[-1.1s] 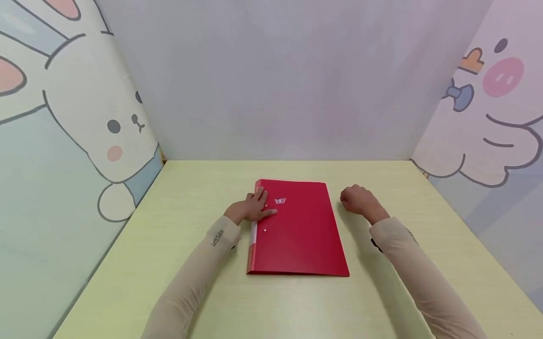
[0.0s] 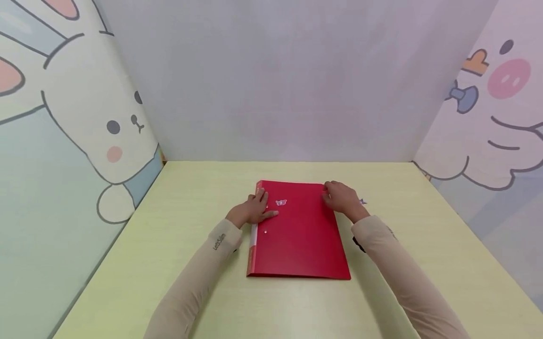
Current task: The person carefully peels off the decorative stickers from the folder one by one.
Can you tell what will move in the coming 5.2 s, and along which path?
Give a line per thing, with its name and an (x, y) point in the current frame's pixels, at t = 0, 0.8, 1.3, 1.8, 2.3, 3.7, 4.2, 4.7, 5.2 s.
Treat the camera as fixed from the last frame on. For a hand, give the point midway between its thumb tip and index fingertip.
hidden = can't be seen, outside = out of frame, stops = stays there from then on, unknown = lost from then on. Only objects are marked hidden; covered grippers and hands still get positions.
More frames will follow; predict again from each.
right hand: (327, 195) (308, 195) (297, 197) (288, 201) (285, 203) (285, 204) (286, 206) (289, 206) (293, 202)

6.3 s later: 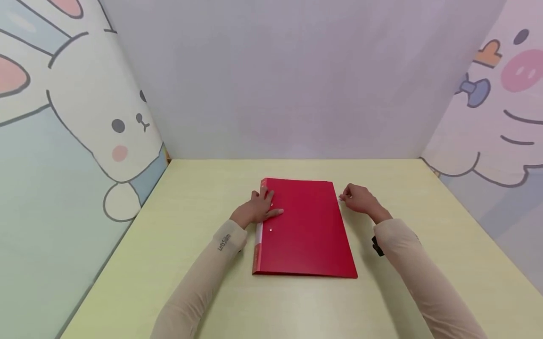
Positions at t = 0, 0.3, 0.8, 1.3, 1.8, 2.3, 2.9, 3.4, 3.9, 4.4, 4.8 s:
white and pink cartoon sticker: (341, 198) (350, 201) (360, 205) (366, 207) (368, 208) (367, 208) (365, 206) hidden hidden hidden hidden
left hand: (277, 204) (277, 203) (278, 204) (278, 203) (278, 203) (277, 203) (266, 191) (264, 192) stops
right hand: (345, 199) (356, 203) (367, 207) (372, 209) (376, 208) (376, 208) (370, 205) (351, 205) (345, 207) (345, 213) (343, 213)

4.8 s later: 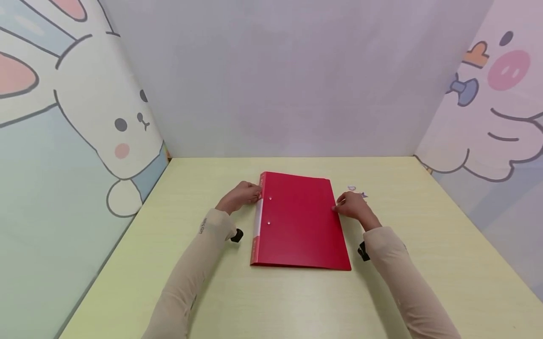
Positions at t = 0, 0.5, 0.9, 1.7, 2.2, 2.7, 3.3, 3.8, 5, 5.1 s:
red clip file folder: (299, 218) (299, 217) (302, 216) (300, 205) (292, 193) (287, 182) (279, 171) (276, 163) stops
left hand: (261, 192) (264, 189) (265, 185) (267, 164) (263, 156) (261, 142) (267, 120) (274, 115) (292, 116) (295, 116)
right hand: (338, 209) (336, 208) (337, 208) (334, 196) (326, 188) (321, 181) (312, 170) (309, 166) (273, 170) (274, 170)

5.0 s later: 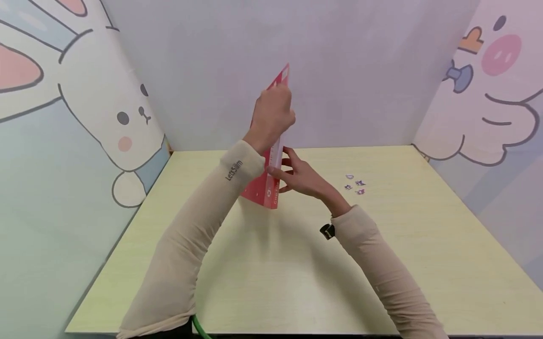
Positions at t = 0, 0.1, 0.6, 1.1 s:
left hand: (288, 106) (291, 105) (299, 110) (282, 117)
right hand: (270, 159) (272, 159) (279, 159) (291, 163)

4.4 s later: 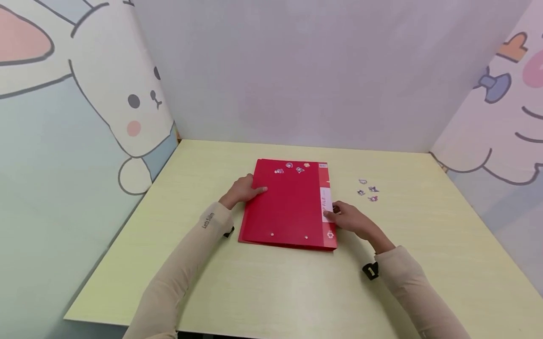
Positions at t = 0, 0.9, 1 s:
right hand: (327, 215) (329, 190) (326, 185)

